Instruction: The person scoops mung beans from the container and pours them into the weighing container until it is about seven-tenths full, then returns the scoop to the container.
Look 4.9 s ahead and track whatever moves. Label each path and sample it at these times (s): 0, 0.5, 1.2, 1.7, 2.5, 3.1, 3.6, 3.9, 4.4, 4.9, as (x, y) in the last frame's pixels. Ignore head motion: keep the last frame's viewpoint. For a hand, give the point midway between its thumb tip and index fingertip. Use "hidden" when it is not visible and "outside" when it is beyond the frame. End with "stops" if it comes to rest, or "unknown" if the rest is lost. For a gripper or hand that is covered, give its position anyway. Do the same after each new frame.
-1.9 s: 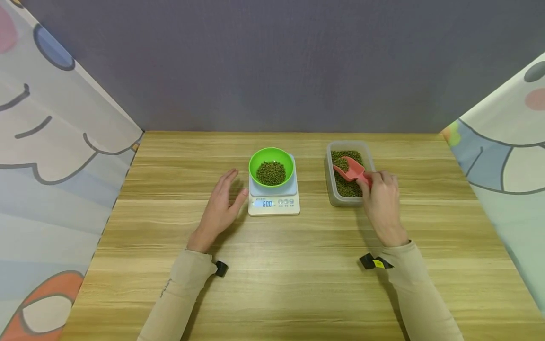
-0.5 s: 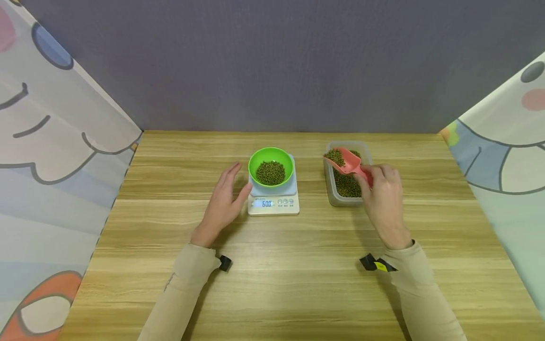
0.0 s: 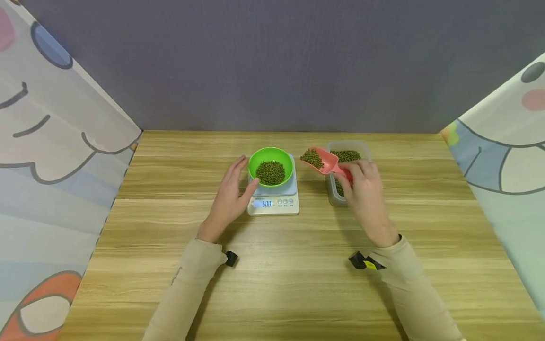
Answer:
pink plastic scoop: (325, 163) (300, 162) (294, 159) (297, 158) (323, 161) (347, 163) (358, 169) (361, 173) (365, 181) (368, 186)
left hand: (250, 169) (253, 165) (256, 164) (256, 164) (246, 170) (239, 175) stops
right hand: (341, 171) (311, 165) (307, 161) (310, 161) (339, 166) (364, 170) (375, 178) (378, 181) (382, 186) (385, 189)

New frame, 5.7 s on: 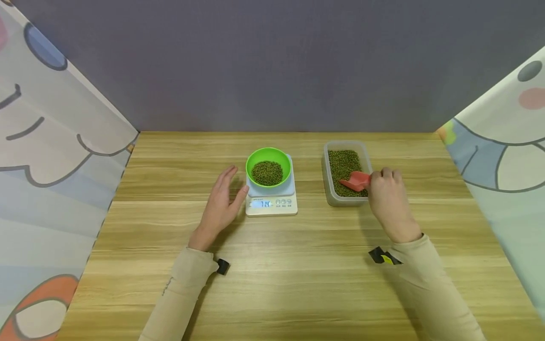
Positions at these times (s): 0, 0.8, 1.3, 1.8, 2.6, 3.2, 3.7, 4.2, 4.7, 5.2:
pink plastic scoop: (358, 181) (352, 172) (350, 170) (352, 170) (355, 172) (357, 171) (359, 166) (342, 163) (315, 164) (303, 163)
right hand: (375, 185) (365, 178) (360, 176) (364, 177) (368, 180) (370, 180) (373, 175) (357, 172) (330, 170) (315, 166)

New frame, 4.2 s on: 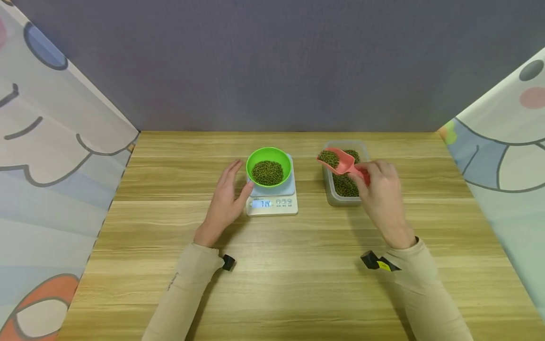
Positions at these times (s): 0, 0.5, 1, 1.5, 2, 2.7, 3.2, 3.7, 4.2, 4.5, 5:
pink plastic scoop: (342, 163) (316, 164) (303, 162) (300, 161) (299, 160) (316, 161) (343, 164) (361, 170) (362, 180) (362, 182) (363, 186)
right hand: (357, 172) (330, 170) (315, 166) (312, 165) (311, 164) (332, 165) (361, 170) (379, 177) (380, 186) stops

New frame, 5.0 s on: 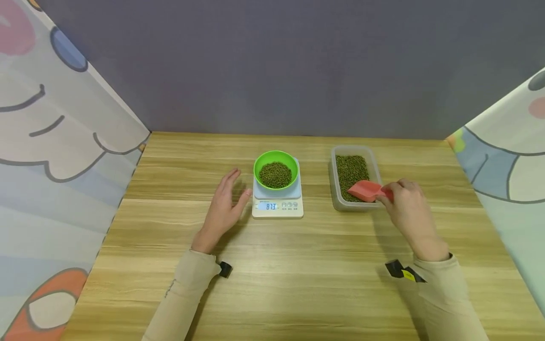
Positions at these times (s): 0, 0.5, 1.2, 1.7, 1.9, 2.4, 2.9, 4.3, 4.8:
pink plastic scoop: (369, 191) (369, 192) (358, 179) (356, 175) (356, 174) (356, 174) (359, 175) (363, 169) (343, 168)
right hand: (386, 196) (386, 197) (371, 185) (365, 180) (365, 178) (367, 180) (370, 183) (378, 179) (358, 177)

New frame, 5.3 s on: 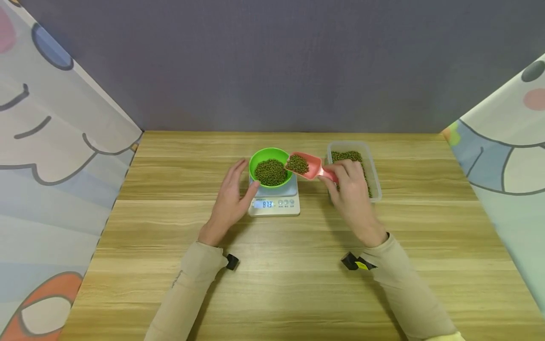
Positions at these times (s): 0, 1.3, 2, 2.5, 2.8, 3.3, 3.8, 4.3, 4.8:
pink plastic scoop: (311, 167) (299, 163) (319, 160) (350, 160) (362, 164) (362, 175) (356, 179) (351, 174) (349, 169)
left hand: (250, 171) (254, 173) (249, 175) (243, 178) (240, 179) stops
right hand: (325, 174) (314, 166) (335, 165) (368, 167) (380, 173) (379, 182) (370, 184) (362, 179) (357, 175)

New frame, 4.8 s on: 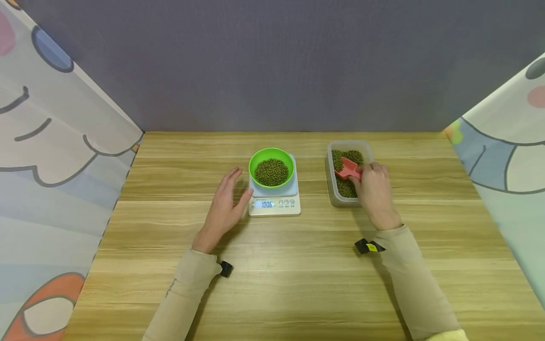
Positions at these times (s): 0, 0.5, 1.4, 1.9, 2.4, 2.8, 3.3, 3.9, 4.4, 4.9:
pink plastic scoop: (349, 169) (350, 168) (354, 171) (355, 171) (356, 169) (358, 165) (341, 161) (309, 164) (301, 163) (300, 161)
right hand: (358, 175) (359, 173) (366, 179) (367, 180) (368, 179) (372, 175) (355, 171) (323, 169) (315, 168) (313, 167)

